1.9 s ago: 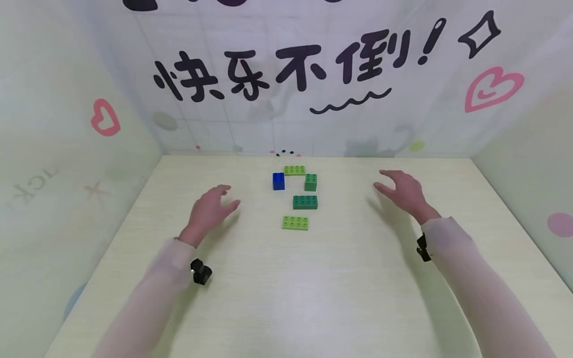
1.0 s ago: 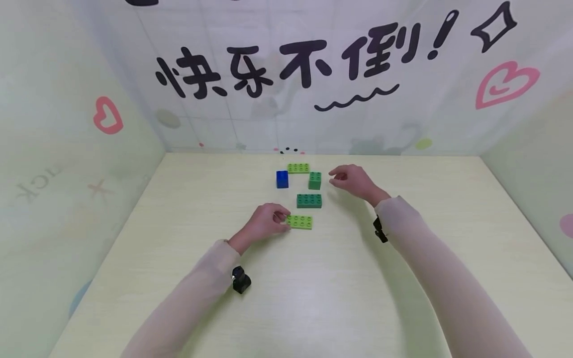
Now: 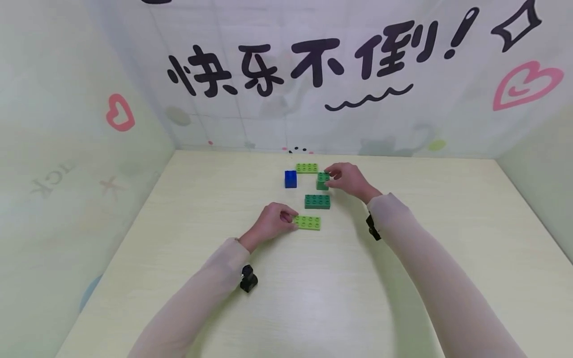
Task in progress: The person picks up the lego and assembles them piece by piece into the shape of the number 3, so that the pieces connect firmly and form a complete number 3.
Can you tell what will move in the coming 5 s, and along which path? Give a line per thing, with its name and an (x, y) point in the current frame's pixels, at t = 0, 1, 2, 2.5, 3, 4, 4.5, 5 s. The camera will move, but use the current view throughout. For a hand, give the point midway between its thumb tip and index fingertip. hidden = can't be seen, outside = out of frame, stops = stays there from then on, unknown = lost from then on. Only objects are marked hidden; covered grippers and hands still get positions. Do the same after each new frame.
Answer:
small green square brick: (323, 181) (323, 181) (327, 181) (326, 187) (324, 197) (316, 215) stops
right hand: (317, 178) (317, 177) (321, 178) (320, 184) (318, 195) (310, 213) stops

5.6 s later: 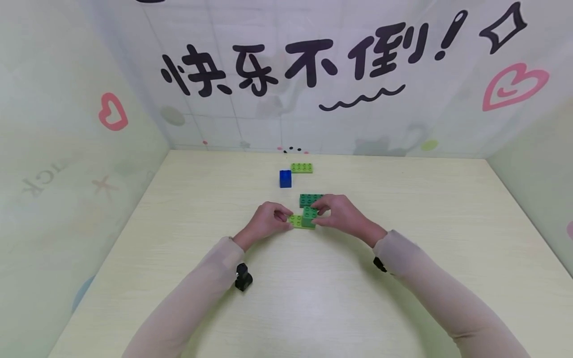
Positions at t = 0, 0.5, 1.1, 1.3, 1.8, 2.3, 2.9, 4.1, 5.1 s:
right hand: (303, 216) (303, 216) (303, 215) (303, 215) (303, 214) (304, 207) (310, 194) stops

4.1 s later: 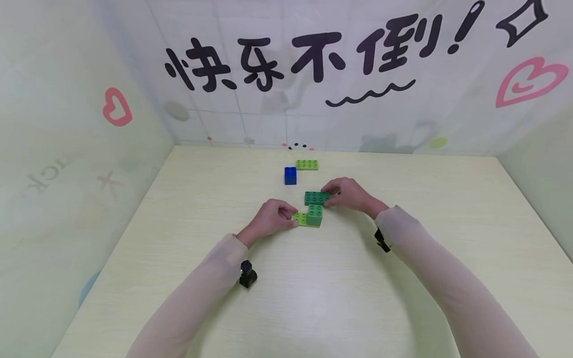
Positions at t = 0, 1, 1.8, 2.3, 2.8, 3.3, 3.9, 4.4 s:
long dark green brick: (317, 198) (317, 197) (315, 193) (312, 197) (311, 202) (310, 206) stops
right hand: (314, 198) (315, 195) (314, 192) (311, 196) (310, 202) (309, 207) stops

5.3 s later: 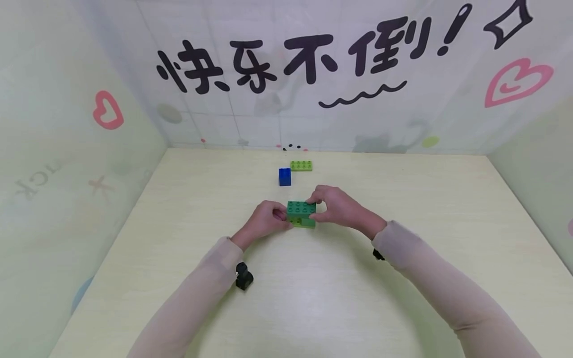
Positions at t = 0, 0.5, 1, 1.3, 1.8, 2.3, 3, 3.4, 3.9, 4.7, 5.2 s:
right hand: (300, 211) (301, 210) (300, 207) (298, 197) (292, 179) (283, 171) (274, 168) (275, 173) (276, 175) (282, 172) (282, 173)

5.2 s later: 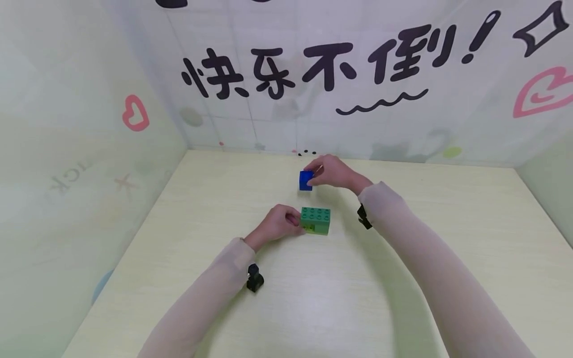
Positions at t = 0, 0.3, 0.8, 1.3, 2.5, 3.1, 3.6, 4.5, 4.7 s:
blue square brick: (306, 181) (304, 185) (306, 189) (312, 192) (323, 204) (324, 206) stops
right hand: (297, 178) (295, 182) (297, 185) (304, 189) (315, 200) (316, 204) stops

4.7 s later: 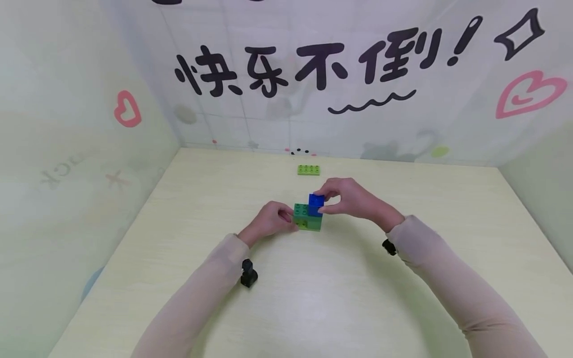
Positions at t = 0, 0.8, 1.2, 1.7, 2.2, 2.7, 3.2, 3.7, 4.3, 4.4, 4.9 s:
right hand: (308, 203) (309, 203) (311, 201) (314, 188) (314, 179) (312, 172) (307, 168) stops

